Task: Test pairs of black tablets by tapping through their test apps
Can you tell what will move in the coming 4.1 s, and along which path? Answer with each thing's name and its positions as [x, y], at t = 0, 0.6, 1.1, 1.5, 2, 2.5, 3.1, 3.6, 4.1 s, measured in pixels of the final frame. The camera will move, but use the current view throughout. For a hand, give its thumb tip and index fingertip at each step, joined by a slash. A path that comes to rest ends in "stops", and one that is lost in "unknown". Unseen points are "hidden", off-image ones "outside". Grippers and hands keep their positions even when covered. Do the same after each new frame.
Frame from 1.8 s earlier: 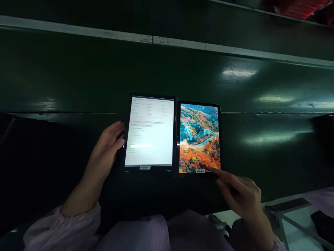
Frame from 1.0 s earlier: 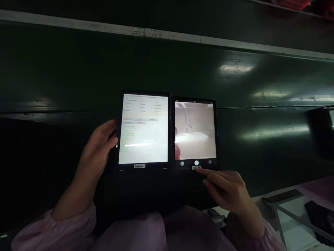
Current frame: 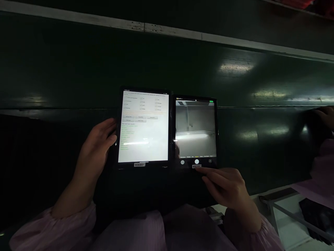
left hand: [120, 133]/[113, 119] [119, 134]/[114, 120] [119, 134]/[113, 120] [118, 134]/[112, 121] [121, 133]/[112, 120] [123, 133]/[114, 120] [140, 166]/[117, 121] [124, 149]/[103, 112] [133, 161]/[112, 119]
right hand: [206, 171]/[198, 181] [207, 161]/[194, 157] [204, 154]/[192, 150] [207, 151]/[197, 159] [208, 151]/[203, 164] [206, 152]/[201, 164] [205, 162]/[206, 176] [194, 170]/[195, 182] [191, 168]/[192, 182]

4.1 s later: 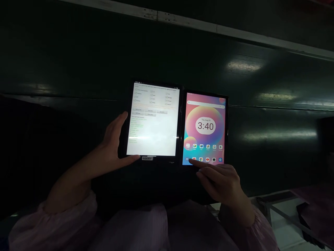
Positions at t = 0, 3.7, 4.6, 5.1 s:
right hand: [199, 166]/[198, 180] [219, 131]/[212, 146] [169, 118]/[166, 123] [157, 129]/[151, 127]

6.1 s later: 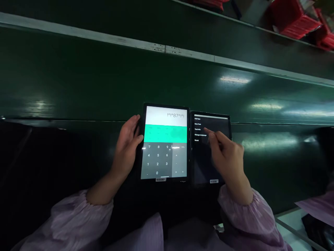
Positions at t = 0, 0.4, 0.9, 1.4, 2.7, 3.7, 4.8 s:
black tablet: [165, 143] [165, 144] [165, 143] [165, 143] [165, 143] [165, 145] [241, 147]
left hand: [142, 135]/[138, 116] [145, 124]/[142, 104] [147, 119]/[143, 103] [145, 119]/[143, 104] [149, 115]/[143, 102] [151, 127]/[143, 99] [228, 146]/[216, 135]
right hand: [208, 134]/[203, 145] [220, 131]/[211, 137] [223, 133]/[217, 147] [202, 144]/[192, 147] [229, 130]/[219, 142] [255, 135]/[239, 148] unknown

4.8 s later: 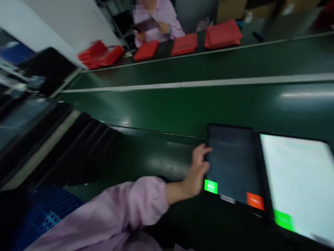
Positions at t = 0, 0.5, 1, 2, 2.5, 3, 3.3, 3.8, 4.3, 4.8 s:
black tablet with pale edge: hidden [37, 145] [37, 145] [33, 165] [127, 159] [150, 157] [150, 158] [148, 155] stops
black tablet: hidden [1, 133] [23, 127] hidden hidden [213, 174] [208, 178] [202, 177] [202, 172] [201, 171]
left hand: [208, 157]/[211, 150] [216, 193]/[225, 175] outside outside/[44, 155] [115, 160]/[133, 152] [156, 147]/[157, 133] [171, 131]/[171, 121] [171, 128]/[171, 122] [170, 129]/[173, 124] [198, 131]/[202, 128]

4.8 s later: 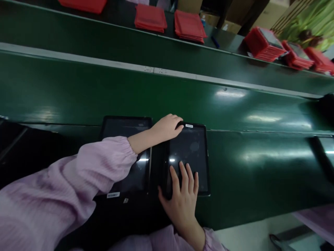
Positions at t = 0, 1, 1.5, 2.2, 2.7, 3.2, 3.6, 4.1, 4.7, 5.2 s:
black tablet with pale edge: [125, 156] [125, 156] [125, 156] [131, 155] [140, 148] stops
black tablet: [187, 160] [189, 154] [185, 154] [188, 152] [187, 151] [186, 148] stops
left hand: [182, 123]/[182, 120] [173, 165]/[166, 163] [166, 170]/[160, 170] [105, 146]/[99, 132] [119, 141]/[118, 127] [130, 140]/[119, 123] [120, 131]/[117, 122] [120, 140]/[114, 130] [126, 175]/[112, 144] [122, 161]/[112, 136]
right hand: [162, 183]/[167, 166] [210, 140]/[211, 133] [204, 133]/[204, 127] [205, 153]/[210, 140] [206, 150]/[208, 139] [194, 171]/[189, 177] [195, 170]/[191, 174] [197, 175]/[199, 187] [194, 175]/[194, 184] [190, 182]/[189, 195]

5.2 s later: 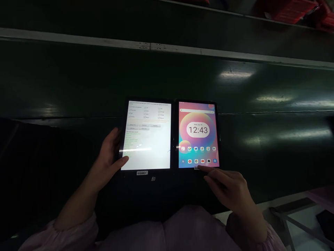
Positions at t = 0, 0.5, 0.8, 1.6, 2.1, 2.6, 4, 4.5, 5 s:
left hand: [131, 153]/[116, 128] [131, 165]/[120, 128] [131, 167]/[122, 130] [129, 162]/[119, 127] [128, 161]/[120, 129] [124, 152]/[116, 126] [125, 137]/[119, 123] [124, 129]/[120, 119] [122, 126]/[122, 115]
right hand: [208, 171]/[206, 184] [187, 173]/[187, 182] [191, 171]/[188, 182] [192, 170]/[192, 183] [203, 154]/[197, 161] [216, 130]/[209, 137] [217, 131]/[209, 132] [212, 131]/[203, 132] [159, 133]/[155, 127]

